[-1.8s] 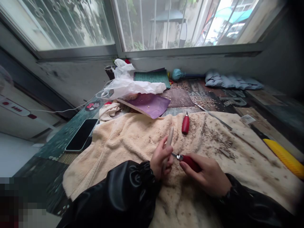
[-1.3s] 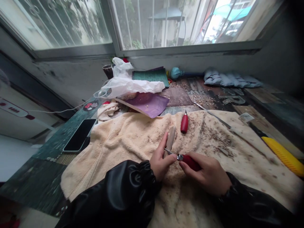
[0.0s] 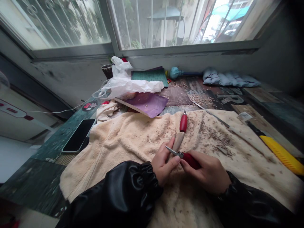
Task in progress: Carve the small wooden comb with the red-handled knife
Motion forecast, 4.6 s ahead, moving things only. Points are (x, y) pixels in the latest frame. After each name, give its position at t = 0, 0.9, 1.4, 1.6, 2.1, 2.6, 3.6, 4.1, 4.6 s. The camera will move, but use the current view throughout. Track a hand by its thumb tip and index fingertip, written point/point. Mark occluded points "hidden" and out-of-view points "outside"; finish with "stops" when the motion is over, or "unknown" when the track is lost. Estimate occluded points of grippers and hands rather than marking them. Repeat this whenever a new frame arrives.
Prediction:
small wooden comb: (176, 148) (172, 147) (174, 146) (175, 146) (174, 147) (174, 147) (170, 150) stops
left hand: (180, 158)/(175, 137) (178, 156)/(172, 135) (179, 155)/(174, 135) (179, 155)/(175, 137) (181, 154)/(175, 138) (181, 152)/(176, 139) (183, 165)/(169, 134) unknown

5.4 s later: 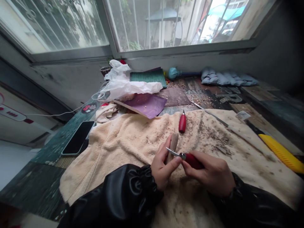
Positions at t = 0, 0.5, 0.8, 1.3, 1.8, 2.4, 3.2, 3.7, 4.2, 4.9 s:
small wooden comb: (171, 150) (171, 150) (172, 150) (171, 150) (171, 150) (169, 149) (165, 151) (162, 147) (167, 145) (167, 145)
red-handled carving knife: (190, 160) (189, 160) (190, 159) (189, 160) (189, 160) (187, 158) (188, 146) (188, 139) (193, 139) (191, 144)
right hand: (183, 163)/(189, 162) (183, 162)/(189, 163) (183, 162)/(190, 162) (183, 163)/(190, 165) (182, 162)/(190, 165) (180, 161)/(187, 164) (183, 147)/(182, 148) (191, 138)/(181, 145) (194, 135)/(186, 146) (185, 144)/(184, 146)

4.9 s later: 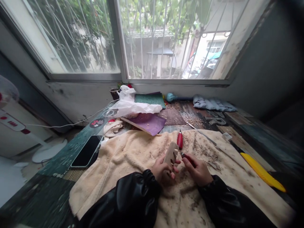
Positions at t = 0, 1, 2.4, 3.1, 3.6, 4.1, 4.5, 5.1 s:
red-handled carving knife: (188, 159) (182, 169) (182, 167) (181, 167) (180, 168) (180, 170) (181, 166) (181, 167)
left hand: (171, 170)/(176, 158) (178, 167)/(178, 158) (176, 163)/(175, 154) (176, 163)/(175, 154) (176, 163)/(173, 153) (177, 169)/(173, 156) (177, 164)/(172, 160) (176, 164)/(175, 160)
right hand: (184, 159)/(182, 161) (178, 171)/(180, 171) (177, 170)/(183, 172) (176, 169)/(183, 172) (176, 170)/(180, 172) (176, 172)/(179, 171) (177, 169)/(179, 164) (177, 170)/(179, 168)

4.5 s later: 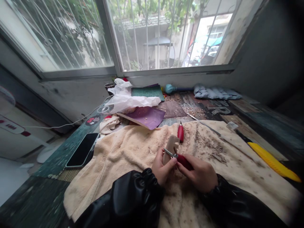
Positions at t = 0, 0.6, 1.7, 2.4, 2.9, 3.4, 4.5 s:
left hand: (177, 159)/(171, 154) (176, 159)/(174, 154) (175, 155)/(177, 153) (175, 155)/(177, 151) (175, 155)/(177, 152) (175, 155)/(177, 153) (176, 155)/(177, 156)
right hand: (178, 163)/(179, 158) (177, 164)/(180, 163) (177, 163)/(181, 160) (176, 164)/(182, 164) stops

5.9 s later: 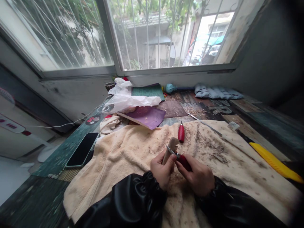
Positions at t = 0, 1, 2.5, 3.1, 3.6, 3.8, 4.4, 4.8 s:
left hand: (176, 154)/(176, 153) (175, 155)/(173, 151) (176, 162)/(171, 146) (177, 158)/(173, 146) (178, 161)/(174, 148) (178, 161)/(172, 146) (178, 159)/(176, 153) (179, 159)/(176, 152)
right hand: (176, 163)/(181, 161) (176, 162)/(179, 159) (180, 166)/(182, 165) stops

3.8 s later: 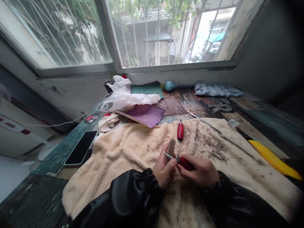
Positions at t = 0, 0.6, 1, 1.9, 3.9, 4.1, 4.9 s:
left hand: (176, 159)/(171, 144) (176, 157)/(175, 151) (177, 157)/(175, 150) (177, 157)/(171, 146) unknown

